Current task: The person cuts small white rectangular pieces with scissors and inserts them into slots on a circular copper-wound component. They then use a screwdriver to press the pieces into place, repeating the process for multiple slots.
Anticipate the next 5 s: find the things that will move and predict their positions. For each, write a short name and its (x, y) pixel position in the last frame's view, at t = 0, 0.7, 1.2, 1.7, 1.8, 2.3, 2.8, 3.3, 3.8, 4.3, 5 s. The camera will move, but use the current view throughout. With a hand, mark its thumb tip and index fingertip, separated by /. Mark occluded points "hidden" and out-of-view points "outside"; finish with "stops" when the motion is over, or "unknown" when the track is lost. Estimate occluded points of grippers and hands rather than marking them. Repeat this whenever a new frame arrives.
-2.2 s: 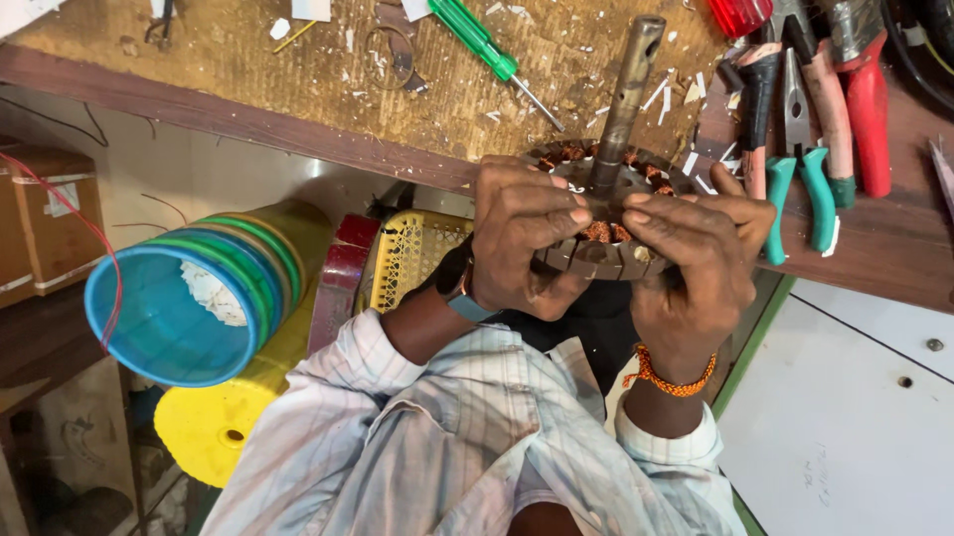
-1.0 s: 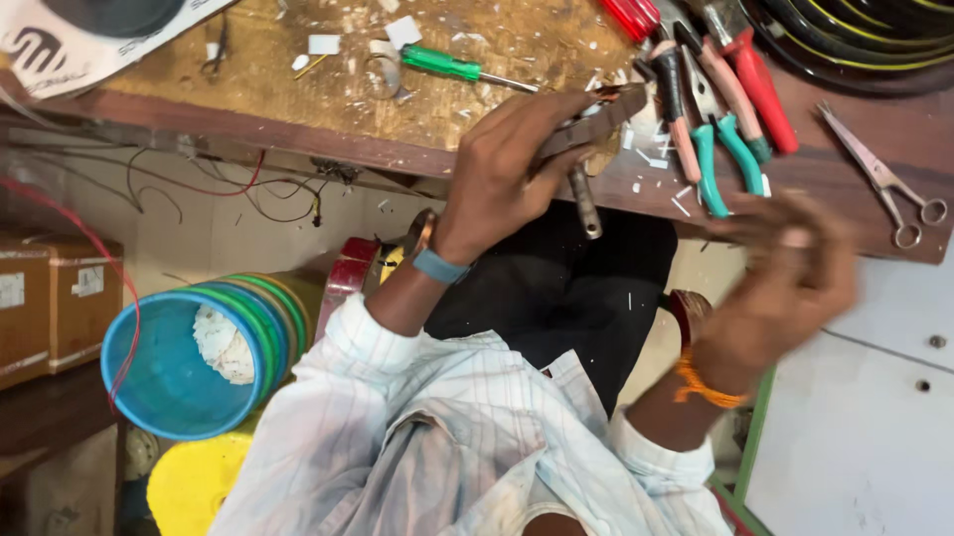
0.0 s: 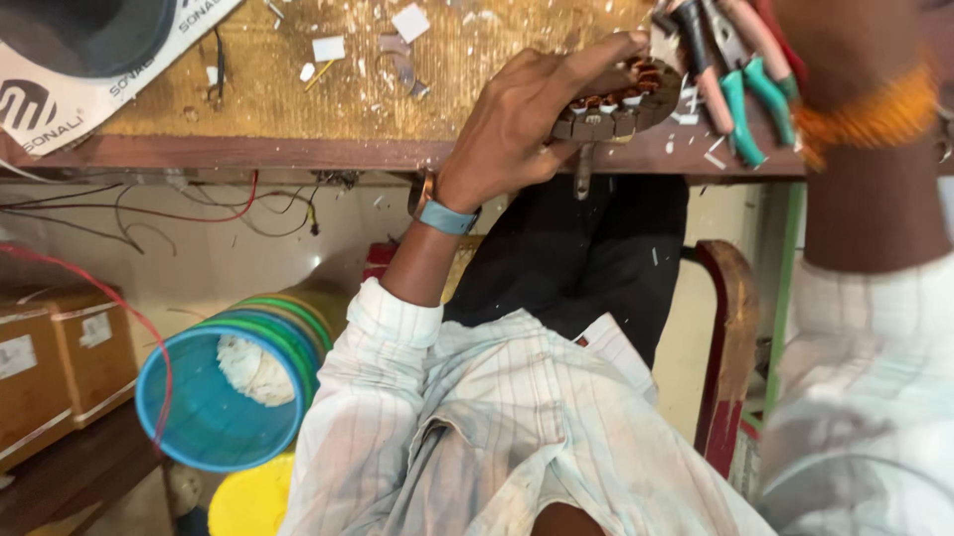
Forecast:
copper-wound circular stator with shaft: (614, 104) (592, 104) (621, 108) (603, 106) (606, 100) (607, 103) (605, 103) (606, 101) (607, 101) (577, 109) (578, 112)
green-handled screwdriver: (577, 120) (732, 230) (787, 211) (598, 185) (580, 180) (570, 178) (568, 182) (572, 185) (578, 177) hidden hidden
left hand: (585, 122)/(618, 40) (567, 118)/(622, 46) (592, 140)/(620, 83) (577, 128)/(599, 85) (573, 128)/(604, 86) (568, 137)/(612, 104) (580, 139)/(615, 100) (577, 137)/(612, 100) (567, 133)/(618, 87) (534, 124)/(556, 26) (542, 128)/(580, 46)

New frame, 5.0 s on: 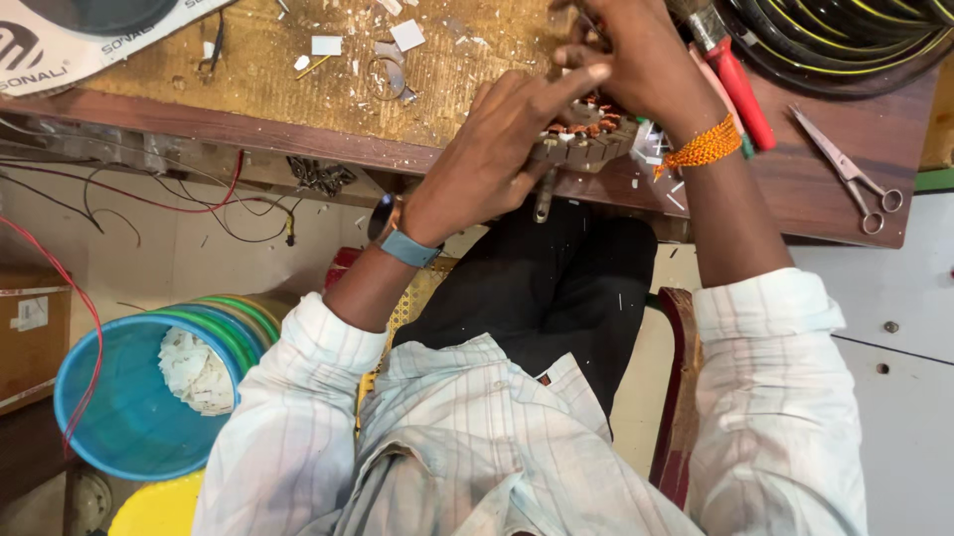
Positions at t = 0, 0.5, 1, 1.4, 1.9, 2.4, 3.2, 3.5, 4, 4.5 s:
copper-wound circular stator with shaft: (578, 137) (585, 141) (589, 138) (598, 138) (573, 125) (579, 123) (581, 131) (585, 131) (574, 120) (577, 131)
green-handled screwdriver: hidden (598, 82) (849, 125) (664, 107) (736, 106) (871, 104) (675, 153) (675, 150) (777, 140) (671, 154)
left hand: (542, 152)/(589, 73) (551, 162)/(593, 117) (552, 150)/(583, 129) (558, 138)/(590, 124) (558, 144)/(575, 91) (564, 136)/(576, 93) (565, 145)/(582, 102) (564, 146)/(581, 104) (562, 131)/(570, 93) (562, 147)/(576, 103)
right hand: (572, 59)/(571, 15) (633, 156)/(632, 77) (869, 128)/(852, 108) (707, 112)/(702, 99) (661, 111)/(619, 82) (881, 95)/outside (687, 143)/(845, 89) (684, 135)/(813, 68) (771, 119)/(952, 48) (665, 147)/(779, 99)

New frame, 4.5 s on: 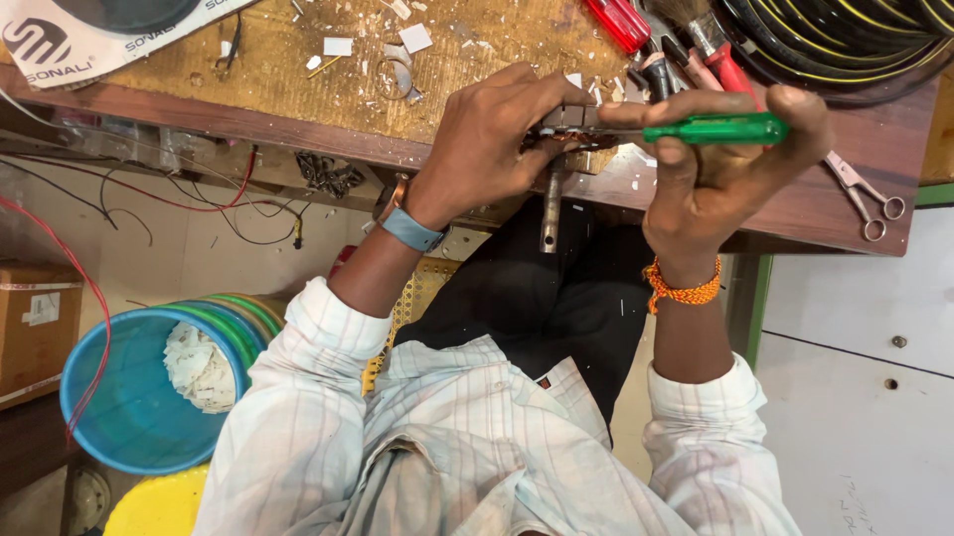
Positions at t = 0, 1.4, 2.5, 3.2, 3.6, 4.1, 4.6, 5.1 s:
copper-wound circular stator with shaft: (575, 128) (566, 123) (570, 116) (569, 111) (557, 101) (546, 80) (560, 113) (571, 119)
green-handled screwdriver: (671, 132) (647, 128) (694, 111) (673, 114) (708, 96) (675, 11) hidden hidden
left hand: (561, 144)/(576, 100) (556, 139)/(567, 100) (545, 133)/(562, 91) (552, 131)/(563, 89) (545, 117)/(554, 71) (534, 98)/(540, 57) (549, 139)/(566, 86) (534, 135)/(561, 95)
right hand: (661, 140)/(769, 93) (628, 132)/(743, 86) (665, 112)/(775, 71) (642, 113)/(728, 72) (667, 84)/(694, 58) (701, 16)/outside (580, 132)/(590, 80) (593, 137)/(589, 78)

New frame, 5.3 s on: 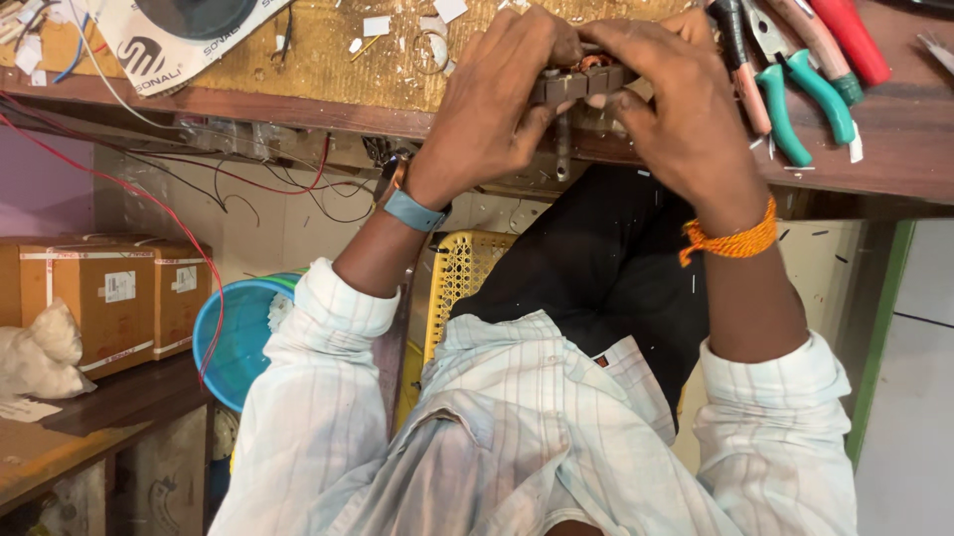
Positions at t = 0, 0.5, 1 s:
copper-wound circular stator with shaft: (578, 79) (584, 52) (572, 42)
left hand: (541, 106)/(559, 50) (551, 83)/(564, 32) (546, 68)/(548, 19)
right hand: (613, 102)/(597, 29) (618, 69)/(660, 1) (688, 30)/(698, 11)

